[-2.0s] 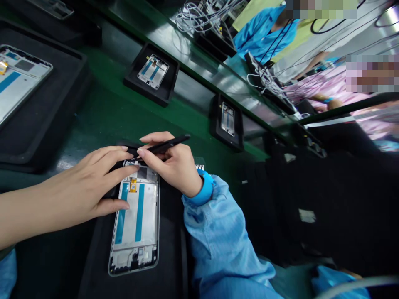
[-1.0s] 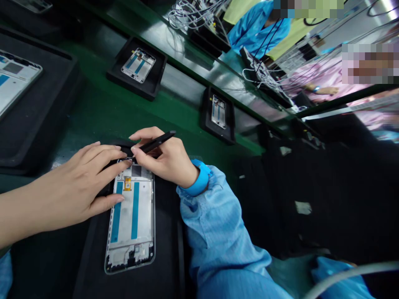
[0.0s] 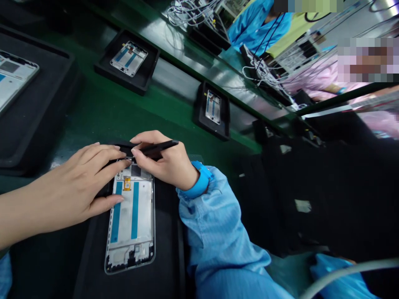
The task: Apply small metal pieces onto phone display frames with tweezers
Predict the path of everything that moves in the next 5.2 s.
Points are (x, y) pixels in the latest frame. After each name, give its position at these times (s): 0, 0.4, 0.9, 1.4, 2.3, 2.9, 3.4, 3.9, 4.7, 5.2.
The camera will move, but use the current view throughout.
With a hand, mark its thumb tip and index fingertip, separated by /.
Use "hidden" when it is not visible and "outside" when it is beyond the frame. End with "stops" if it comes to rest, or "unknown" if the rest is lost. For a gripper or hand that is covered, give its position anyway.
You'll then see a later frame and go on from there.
black tweezers: (156, 148) (158, 144) (161, 149) (162, 145) (170, 151) (187, 91) (238, 157) (213, 157) (208, 156) (207, 156)
black tray with phone frame: (132, 216) (132, 216) (132, 216) (132, 216) (133, 212) (149, 69) (151, 64) stops
black tray with phone frame: (128, 59) (128, 59) (128, 59) (128, 59) (109, 43) outside (100, 89) (138, 240) (130, 241) (130, 241)
left hand: (122, 196)/(130, 165) (122, 197)/(129, 166) (121, 196)/(129, 164) (121, 195)/(129, 166) (106, 82)/(104, 68) (72, 21)/(69, 8) unknown
right hand: (133, 150)/(129, 143) (132, 150)/(130, 141) (134, 156)/(134, 144) (136, 151)/(135, 141) (165, 153)/(162, 149) (181, 93)/(177, 103) (228, 148)/(219, 153) (200, 150)/(202, 155) (194, 150)/(196, 155) (194, 149)/(195, 156)

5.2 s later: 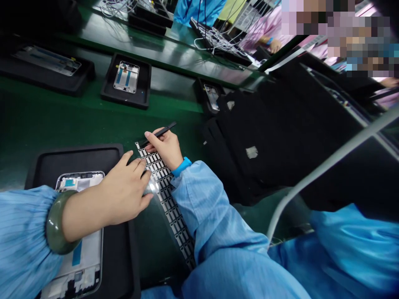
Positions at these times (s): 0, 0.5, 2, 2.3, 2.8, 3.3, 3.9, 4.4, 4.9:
black tweezers: (158, 135) (164, 132) (95, 153) (96, 154) (95, 157) (102, 142) (99, 155) (94, 160) (91, 162)
small metal piece: (137, 145) (144, 143) (69, 175) (71, 175) (71, 177) hidden hidden hidden hidden
left hand: (154, 192)/(147, 176) (152, 190)/(148, 177) (60, 228)/(70, 192) (60, 224)/(71, 193) (59, 217)/(78, 189) (67, 215)/(79, 188) (67, 217)/(79, 182) stops
right hand: (143, 132)/(149, 137) (152, 126)/(155, 133) (60, 164)/(80, 159) (63, 165)/(80, 160) (62, 170)/(73, 165) (68, 145)/(87, 147) (68, 163)/(77, 156) (71, 166)/(70, 161) (69, 167)/(65, 163)

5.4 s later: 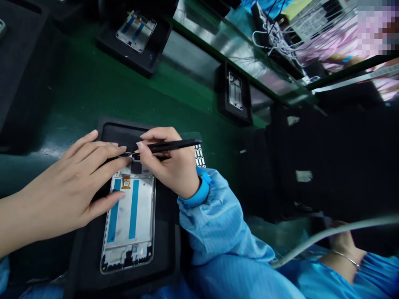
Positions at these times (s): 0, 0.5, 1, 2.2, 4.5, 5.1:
black tweezers: (166, 146) (165, 147) (163, 146) (206, 121) (203, 152) (195, 154)
black tray with phone frame: (136, 32) (136, 32) (136, 32) (136, 32) (113, 159) (130, 184)
clear sheet of small metal pieces: (199, 155) (199, 155) (199, 155) (199, 155) (199, 155) (221, 231)
left hand: (123, 192)/(132, 162) (123, 193)/(132, 163) (121, 194)/(130, 163) (122, 195)/(133, 162) (111, 264)/(126, 251) (187, 170)/(183, 145)
right hand: (139, 145)/(140, 139) (136, 148)/(138, 144) (134, 147)/(135, 144) (177, 120)/(164, 121) (195, 156)/(193, 142) (187, 158)/(187, 147)

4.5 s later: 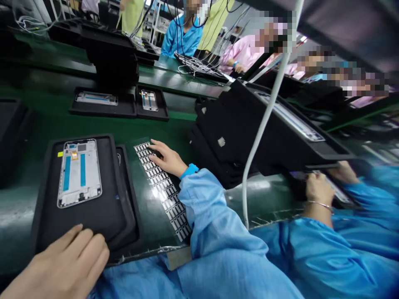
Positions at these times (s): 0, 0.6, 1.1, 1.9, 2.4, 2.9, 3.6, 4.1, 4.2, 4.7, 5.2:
black tweezers: (156, 152) (152, 156) (171, 150) (170, 156) (177, 157) (173, 158) (172, 156) (171, 156) (172, 156) (189, 175) (195, 144)
black tray with phone frame: (79, 173) (89, 179) stops
clear sheet of small metal pieces: (162, 191) (162, 197) (154, 194) (155, 193) (158, 198) (156, 198) (155, 198) (155, 199) (155, 199) (156, 196) (162, 192)
left hand: (85, 261)/(103, 252) (136, 164)/(135, 150) (139, 148)/(139, 127) (146, 155)/(146, 152) (152, 157)/(151, 157) (147, 154)/(147, 162) (151, 154)/(150, 156) (151, 158)/(150, 161) (151, 158)/(150, 160) (151, 146)/(148, 138) (157, 197)/(160, 182)
right hand: (150, 156)/(147, 147) (148, 160)/(146, 153) (155, 151)/(159, 138) (153, 157)/(153, 153) (155, 153)/(159, 161) (153, 155)/(159, 163) (154, 153)/(158, 161) (153, 157)/(157, 160) (154, 157)/(156, 161) (167, 164)/(161, 157) (189, 136)/(177, 147)

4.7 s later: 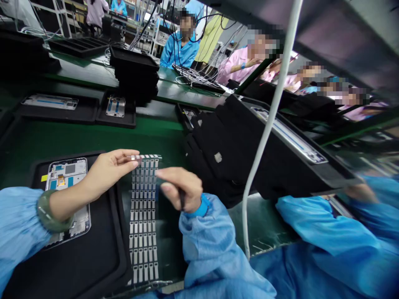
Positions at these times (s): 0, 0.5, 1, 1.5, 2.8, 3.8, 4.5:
black tweezers: (181, 196) (188, 159) (169, 150) (166, 150) (91, 144) (87, 154) (88, 155)
clear sheet of small metal pieces: (143, 218) (153, 210) (136, 162) stops
small metal piece: hidden hidden hidden (150, 159) (66, 159) (67, 174) (69, 173)
left hand: (140, 162)/(139, 151) (147, 217)/(152, 198) (148, 180)/(154, 167) (146, 181)/(153, 168) (63, 204)/(68, 179) (58, 210)/(66, 191) (59, 205)/(73, 182)
right hand: (157, 183)/(151, 174) (183, 150)/(170, 160) (155, 148)/(160, 151) (155, 148)/(158, 149) (67, 143)/(79, 146) (61, 158)/(74, 159) (61, 160)/(73, 160)

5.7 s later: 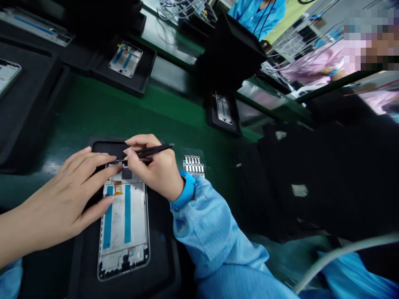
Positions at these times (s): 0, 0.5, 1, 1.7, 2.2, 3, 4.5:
black tweezers: (148, 152) (147, 149) (139, 155) (136, 157) (144, 151) (142, 159) (172, 97)
black tray with phone frame: (124, 218) (124, 218) (124, 218) (124, 218) (124, 218) (124, 218) (128, 88)
black tray with phone frame: (125, 59) (125, 59) (125, 59) (125, 59) (125, 59) (125, 59) outside
left hand: (111, 199)/(121, 166) (113, 196)/(122, 166) (112, 197)/(121, 168) (112, 198)/(120, 168) (113, 196)/(121, 165) (112, 197)/(121, 167) (81, 33)/(70, 16)
right hand: (128, 150)/(124, 145) (124, 150)/(124, 144) (119, 154)/(117, 151) (123, 152)/(118, 153) (119, 152)/(120, 146) (123, 154)/(118, 153) (175, 103)/(174, 104)

